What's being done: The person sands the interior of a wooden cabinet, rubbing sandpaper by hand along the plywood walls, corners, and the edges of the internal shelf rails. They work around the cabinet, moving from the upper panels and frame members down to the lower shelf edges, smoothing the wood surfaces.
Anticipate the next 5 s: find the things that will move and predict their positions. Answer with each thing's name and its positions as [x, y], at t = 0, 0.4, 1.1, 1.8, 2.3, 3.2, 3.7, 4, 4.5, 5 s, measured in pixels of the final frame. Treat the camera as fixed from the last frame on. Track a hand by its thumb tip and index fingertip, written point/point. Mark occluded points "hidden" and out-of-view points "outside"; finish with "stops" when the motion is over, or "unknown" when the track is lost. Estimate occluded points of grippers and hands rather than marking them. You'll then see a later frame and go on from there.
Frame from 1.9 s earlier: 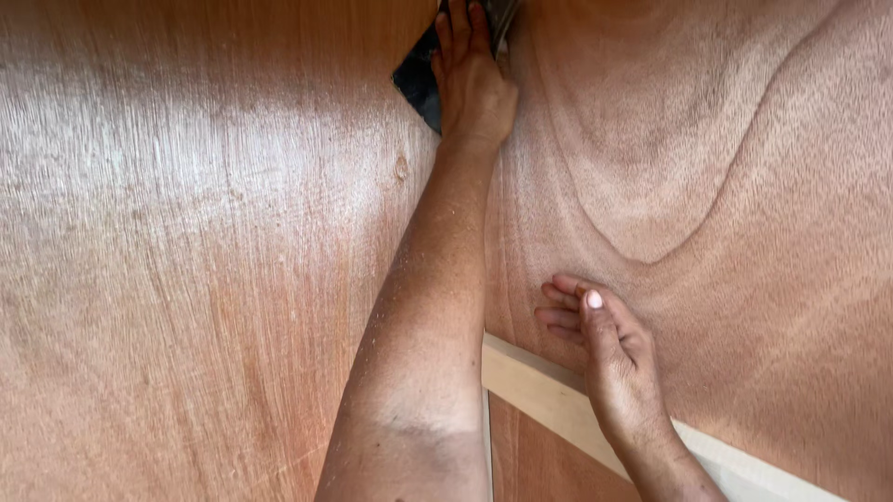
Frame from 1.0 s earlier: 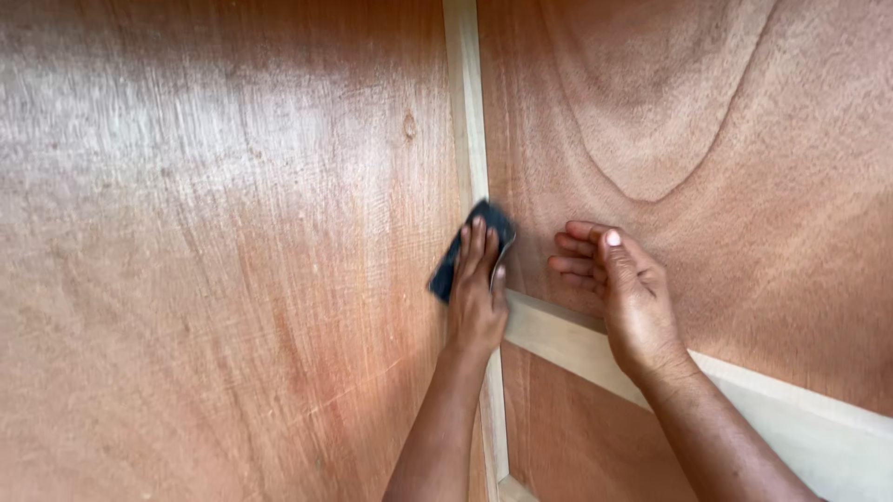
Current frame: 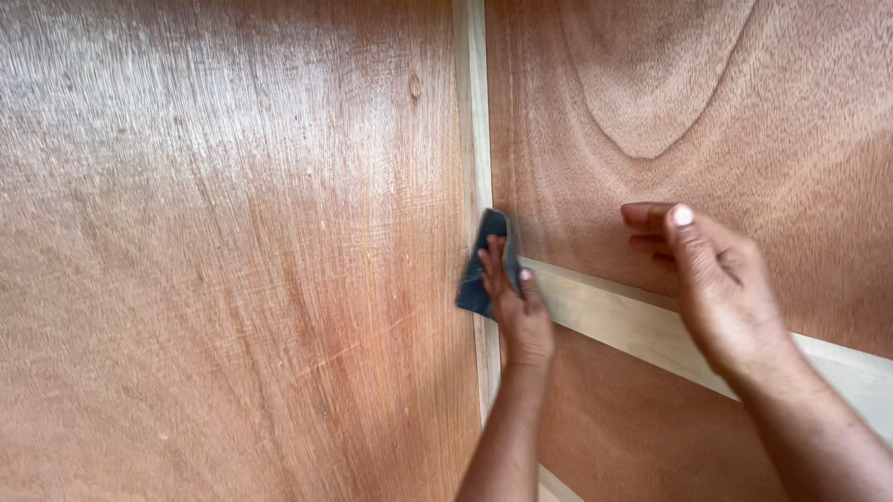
dark folded sandpaper sheet: [487, 265] [536, 284] [808, 407] [754, 389] [816, 392] [671, 366] [618, 333] [691, 337] [491, 308] [490, 340]
left hand: [535, 257]/[502, 225] [596, 300]/[575, 261] outside/[852, 355] [826, 409]/[744, 323] outside/[832, 338] [762, 384]/[657, 331] [684, 319]/[615, 311] [751, 358]/[663, 303] [521, 311]/[504, 252] [520, 356]/[499, 310]
right hand: [682, 210]/[633, 218] [800, 173]/[710, 195] outside/[864, 241] outside unknown

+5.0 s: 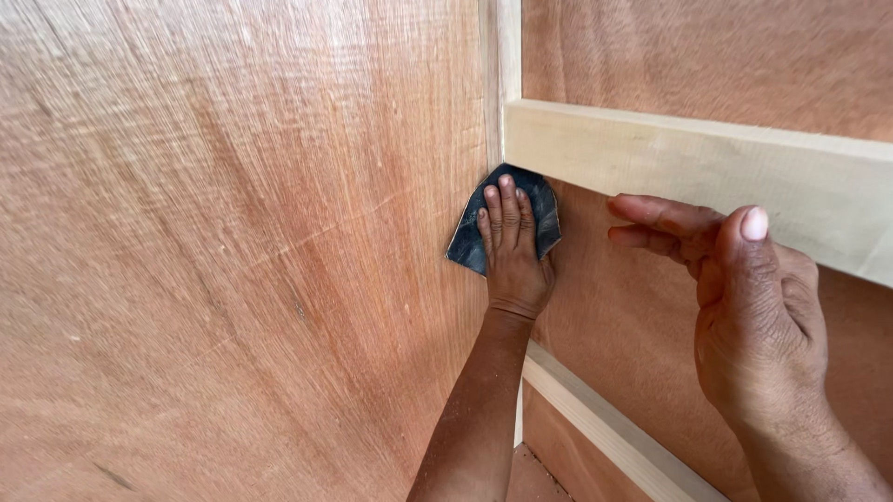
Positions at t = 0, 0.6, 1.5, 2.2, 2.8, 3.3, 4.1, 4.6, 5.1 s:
dark folded sandpaper sheet: [505, 220] [505, 264] [504, 297] [553, 371] [596, 403] [567, 385] [620, 427] [672, 476] outside
left hand: [547, 243]/[520, 175] [534, 284]/[519, 223] [530, 321]/[517, 270] [581, 395]/[560, 364] [608, 402]/[568, 370] [589, 394]/[560, 373] [632, 428]/[587, 396] [688, 483]/[641, 430] outside/[735, 482]
right hand: [750, 213]/[645, 225] [677, 265]/[610, 279] [644, 308]/[593, 328] [650, 329]/[588, 341] [758, 372]/[663, 375] [722, 368]/[639, 379] [719, 358]/[639, 382] [785, 391]/[680, 409] outside/[809, 499]

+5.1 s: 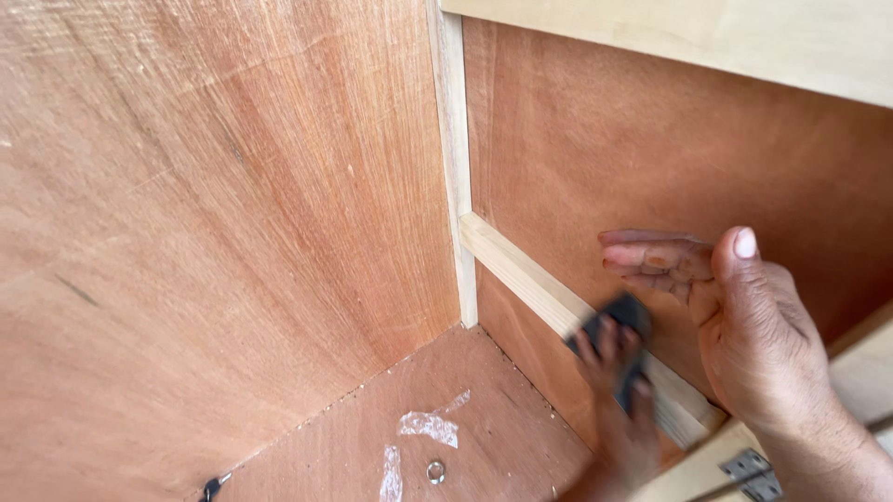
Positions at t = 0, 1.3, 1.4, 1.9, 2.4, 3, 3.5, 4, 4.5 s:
dark folded sandpaper sheet: [614, 346] [649, 382] [597, 333] [582, 344] [547, 307] [498, 262] [467, 234] [448, 244] [456, 246]
left hand: [631, 355]/[611, 306] [677, 407]/[635, 355] [636, 371]/[592, 332] [599, 347]/[616, 336] [554, 305]/[569, 290] [503, 259]/[507, 248] [483, 241]/[492, 234] [464, 253]/[451, 239] [471, 250]/[453, 240]
right hand: [747, 235]/[629, 271] [815, 265]/[655, 300] [814, 266]/[653, 301] [814, 267]/[654, 303] [694, 240]/[589, 278] [581, 201]/[513, 237] [562, 195]/[506, 227] [538, 208]/[497, 233] [533, 209]/[496, 234]

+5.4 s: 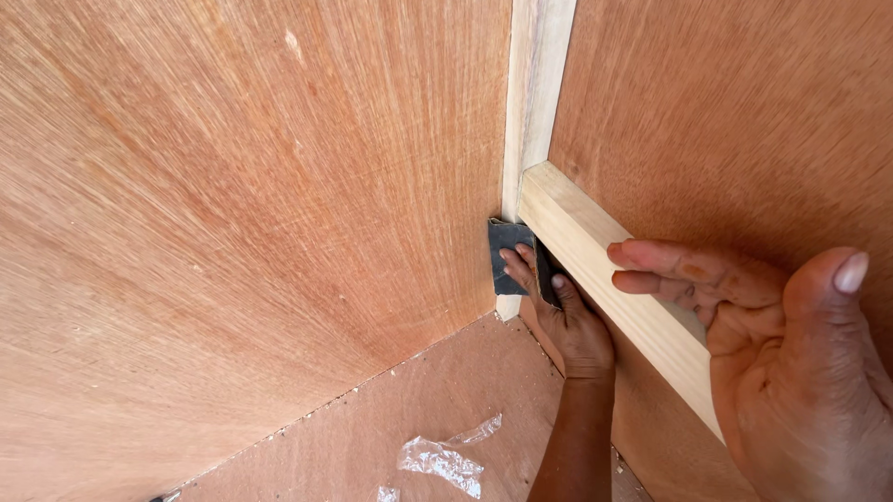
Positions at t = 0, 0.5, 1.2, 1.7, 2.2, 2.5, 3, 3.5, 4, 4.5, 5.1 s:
dark folded sandpaper sheet: [520, 261] [496, 291] [501, 262] [506, 244] [636, 342] [535, 216] outside hidden hidden hidden hidden
left hand: [547, 279]/[512, 251] [508, 282]/[517, 279] [524, 275]/[540, 261] [525, 259]/[516, 242] [669, 370]/[614, 292] [611, 265]/[560, 202] outside unknown
right hand: [846, 261]/[632, 273] [845, 270]/[631, 278] [859, 270]/[640, 283] [865, 270]/[640, 291] [885, 269]/[645, 272] unknown

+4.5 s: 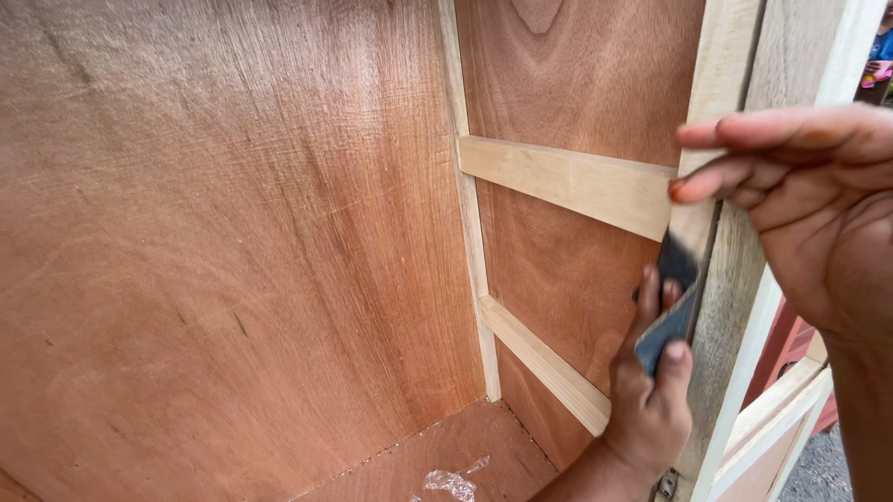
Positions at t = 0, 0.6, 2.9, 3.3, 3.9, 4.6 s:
dark folded sandpaper sheet: [668, 304] [738, 293] outside outside outside outside
left hand: [668, 378]/[656, 325] [791, 315]/[737, 256] outside outside outside outside
right hand: outside/[742, 145] outside outside outside outside outside

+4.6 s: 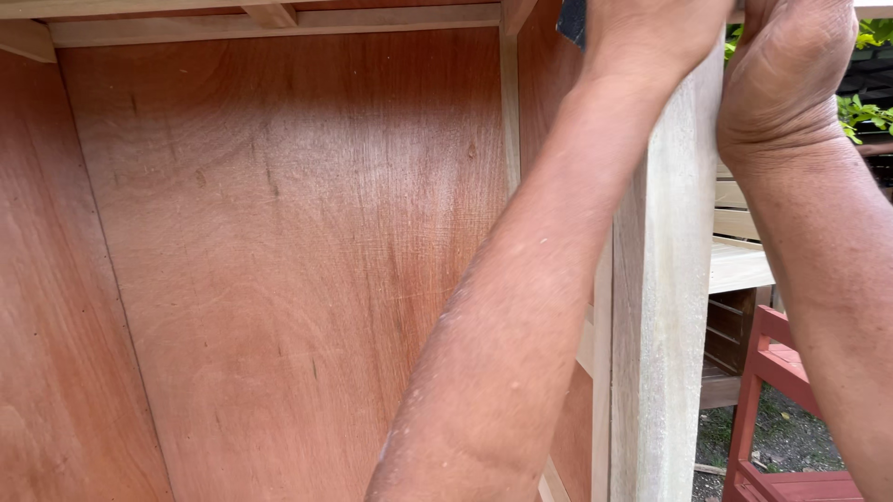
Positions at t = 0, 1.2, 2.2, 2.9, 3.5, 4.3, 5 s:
dark folded sandpaper sheet: [573, 18] [637, 39] [619, 26] [623, 11] [625, 23] [643, 25] [633, 142]
left hand: outside [683, 41]/[656, 11] [651, 60]/[653, 32] outside [655, 19]/[652, 7] outside [693, 198]/[662, 116]
right hand: outside/[770, 25] outside/[795, 33] outside/[789, 48] outside/[787, 38] outside/[774, 29] outside/[776, 34] outside/[760, 44]

